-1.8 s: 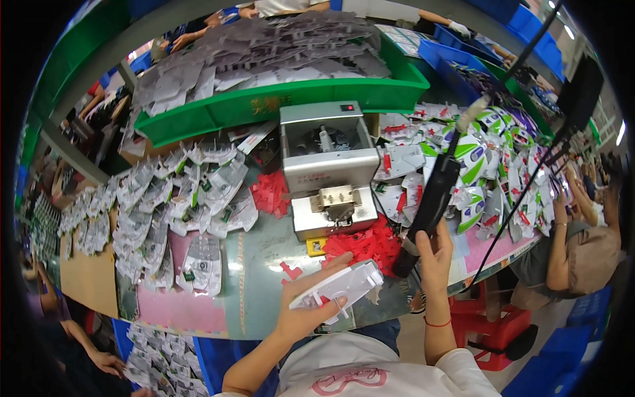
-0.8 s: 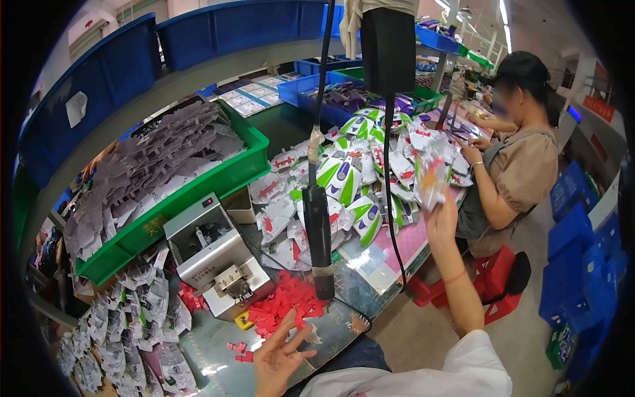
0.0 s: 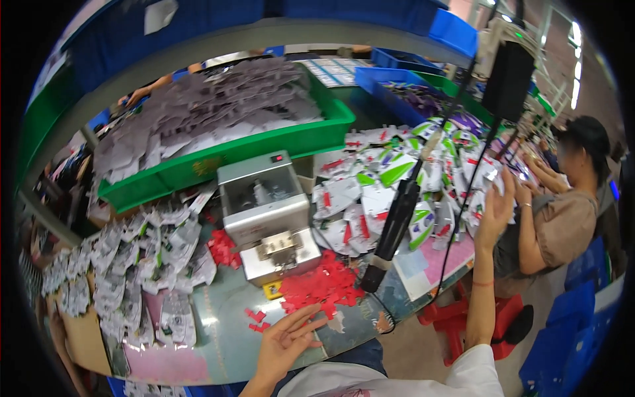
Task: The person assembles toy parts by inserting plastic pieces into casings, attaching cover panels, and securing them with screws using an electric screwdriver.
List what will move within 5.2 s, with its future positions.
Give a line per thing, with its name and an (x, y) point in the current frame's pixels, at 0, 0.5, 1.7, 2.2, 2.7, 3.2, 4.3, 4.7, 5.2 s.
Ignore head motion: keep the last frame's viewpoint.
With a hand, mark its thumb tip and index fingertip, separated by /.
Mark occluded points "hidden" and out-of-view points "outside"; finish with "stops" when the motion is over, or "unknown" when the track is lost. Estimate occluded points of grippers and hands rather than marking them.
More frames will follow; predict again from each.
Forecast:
white and green toy casing with circuit board: hidden hidden (144, 248) (142, 258) (210, 296) (289, 313) (291, 324) stops
left hand: (310, 337)/(309, 308) (238, 326)/(246, 311) (159, 267)/(152, 267) (151, 275)/(147, 276) (228, 348)/(228, 341) (290, 361)/(284, 357) (324, 355)/(317, 336) (324, 355)/(316, 336) (319, 351)/(306, 330)
right hand: (489, 191)/(503, 172) (362, 292)/(344, 295) (351, 299)/(335, 289) (346, 300)/(329, 290) (336, 292)/(318, 274) (316, 294)/(303, 264) (318, 339)/(298, 328) (320, 337)/(308, 326) (314, 353)/(301, 340)

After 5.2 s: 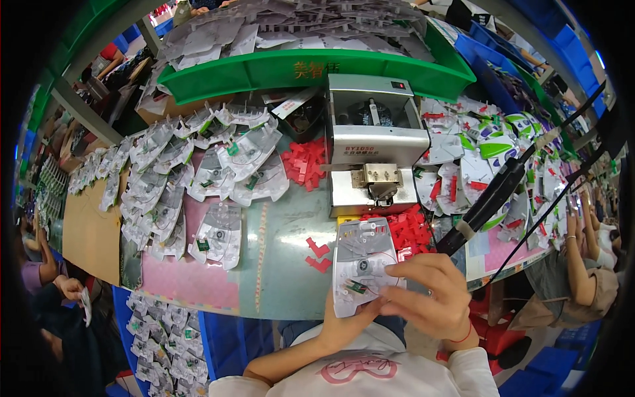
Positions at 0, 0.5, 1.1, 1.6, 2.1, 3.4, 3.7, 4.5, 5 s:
white and green toy casing with circuit board: (364, 266) (361, 265) (356, 264) (298, 252) (308, 255) (326, 267) (326, 268) (331, 275) (314, 281)
small red plastic piece: hidden hidden hidden hidden (387, 283) (379, 284) (345, 280) (342, 278) (324, 293)
left hand: (380, 304)/(373, 278) (370, 307)/(368, 286) (368, 300)/(360, 279) (307, 281)/(307, 257) (318, 284)/(314, 258) (342, 290)/(331, 287) (344, 295)/(338, 287) (345, 302)/(337, 285) (315, 305)/(293, 280)
right hand: (389, 308)/(388, 289) (367, 339)/(373, 336) (365, 340)/(364, 334) (425, 275)/(423, 265) (406, 294)/(398, 280) (393, 294)/(391, 285) (367, 296)/(358, 290) (364, 305)/(352, 289) (340, 320)/(324, 307)

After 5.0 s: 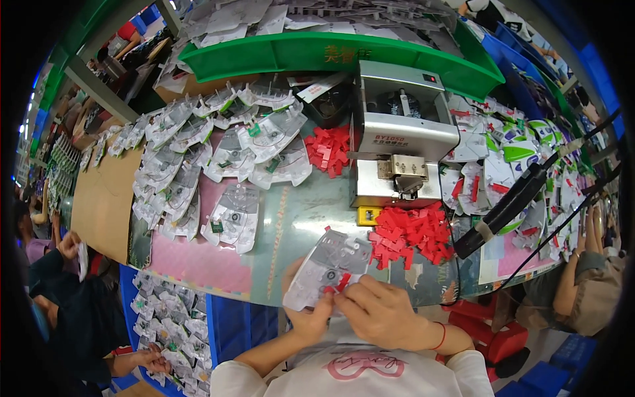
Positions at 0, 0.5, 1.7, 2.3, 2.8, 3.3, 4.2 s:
white and green toy casing with circuit board: (328, 271) (340, 325) (359, 322) (365, 306) (369, 289) (365, 287) (362, 253)
small red plastic piece: (338, 284) (335, 334) (356, 329) (359, 314) (361, 301) (359, 300) (357, 267)
small red plastic piece: (333, 235) (333, 235) (350, 313) (356, 300) (362, 278) (359, 276) (351, 242)
white plastic cover panel: hidden hidden hidden hidden hidden (379, 38) (414, 138)
left hand: (327, 295)/(307, 268) (321, 331)/(332, 302) (352, 323)/(365, 300) (350, 303)/(361, 288) (350, 294)/(362, 271) (348, 294)/(358, 264) (343, 260)/(348, 236)
right hand: (352, 313)/(338, 298) (370, 255)/(362, 250) (364, 308)/(364, 302) (363, 292)/(362, 286) (407, 92)/(392, 78) (385, 44)/(373, 35) (457, 155)/(465, 151)

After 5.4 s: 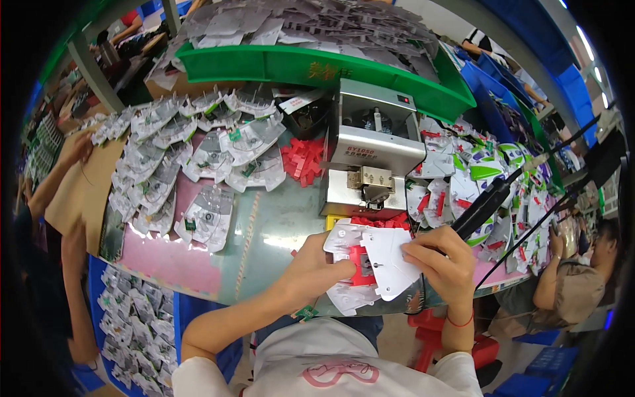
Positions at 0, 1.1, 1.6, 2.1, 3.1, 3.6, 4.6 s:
black electric screwdriver: (480, 209) (480, 209) (480, 209) (480, 209) (480, 209) (467, 193) (486, 188)
white and green toy casing with circuit board: (355, 268) (365, 272) (361, 275) (349, 280) (332, 274) (327, 269) (323, 256)
small red plastic piece: (362, 280) (367, 286) (362, 290) (351, 289) hidden hidden hidden
small red plastic piece: (356, 253) (366, 256) (361, 261) (348, 269) hidden hidden hidden
white plastic cover panel: (391, 261) (397, 267) (391, 272) (375, 273) (354, 271) (349, 263) (342, 247)
left hand: (352, 265)/(362, 245) (361, 274)/(372, 253) (357, 279)/(368, 261) (345, 285)/(355, 248) (345, 281)/(338, 254) (340, 276)/(334, 251) (335, 261)/(329, 246)
right hand: (409, 260)/(410, 247) (411, 271)/(414, 260) (403, 281)/(404, 262) (370, 314)/(373, 249) (458, 251)/(480, 233) (425, 226)/(422, 216) (391, 226)/(388, 219)

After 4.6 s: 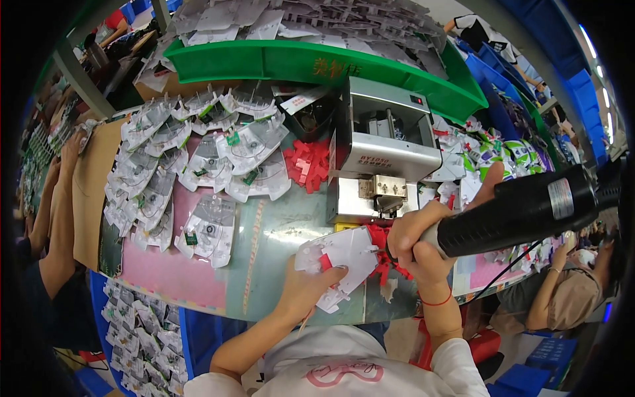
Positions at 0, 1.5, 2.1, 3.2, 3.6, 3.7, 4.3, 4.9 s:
black electric screwdriver: (511, 213) (505, 192) (509, 269) (513, 260) (492, 285) (494, 296) (476, 234) (487, 221)
white and green toy casing with circuit board: (332, 266) (354, 280) (359, 288) (340, 264) (344, 271) (347, 269) (338, 275) (384, 302)
white plastic cover panel: (352, 256) (375, 277) (379, 288) (361, 256) (364, 262) (368, 260) (359, 267) (398, 299)
left hand: (345, 272)/(338, 255) (363, 287)/(362, 262) (371, 300)/(373, 271) (354, 267)/(350, 246) (358, 274)/(353, 249) (361, 275)/(355, 250) (349, 285)/(342, 254) (379, 313)/(402, 283)
right hand: (409, 246)/(406, 236) (411, 234)/(410, 232) (415, 277)/(410, 255) (413, 299)/(427, 271) (386, 326)/(441, 280) (387, 332)/(416, 306) (435, 267)/(435, 242) (419, 301)/(449, 256)

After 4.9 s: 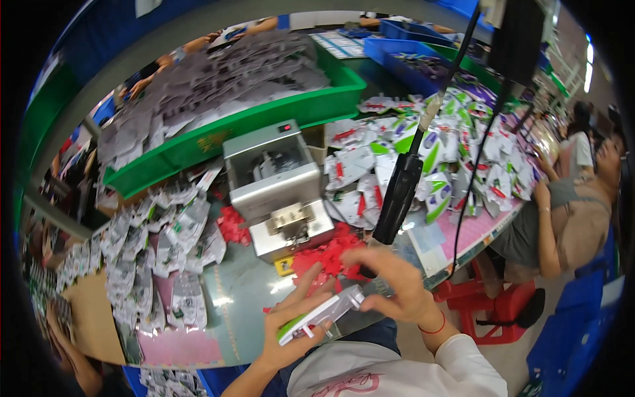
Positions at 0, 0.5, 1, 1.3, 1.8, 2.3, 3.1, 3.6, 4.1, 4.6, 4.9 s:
white and green toy casing with circuit board: (319, 316) (461, 294) (475, 153) (492, 149) hidden hidden hidden hidden hidden hidden hidden
white toy casing with circuit board: (187, 226) (187, 226) (187, 226) (187, 226) (187, 226) (187, 226) (286, 291) (298, 302) (290, 296) stops
left hand: (328, 325)/(332, 294) (343, 355)/(347, 301) (338, 325)/(333, 284) (321, 318)/(316, 281) (241, 304)/(242, 287) (193, 253)/(191, 250) (298, 342)/(295, 339) (312, 334)/(304, 304) (329, 327)/(317, 302) (317, 327)/(309, 311) (316, 328)/(309, 314)
right hand: (357, 304)/(356, 255) (478, 279)/(477, 258) (480, 168)/(485, 153) (496, 170)/(499, 155) (403, 260)/(395, 252) (369, 274)/(352, 269) (323, 279)/(311, 240) (321, 277)/(302, 252) (300, 311)/(285, 294) (322, 352)/(318, 349) (329, 362)/(324, 358)

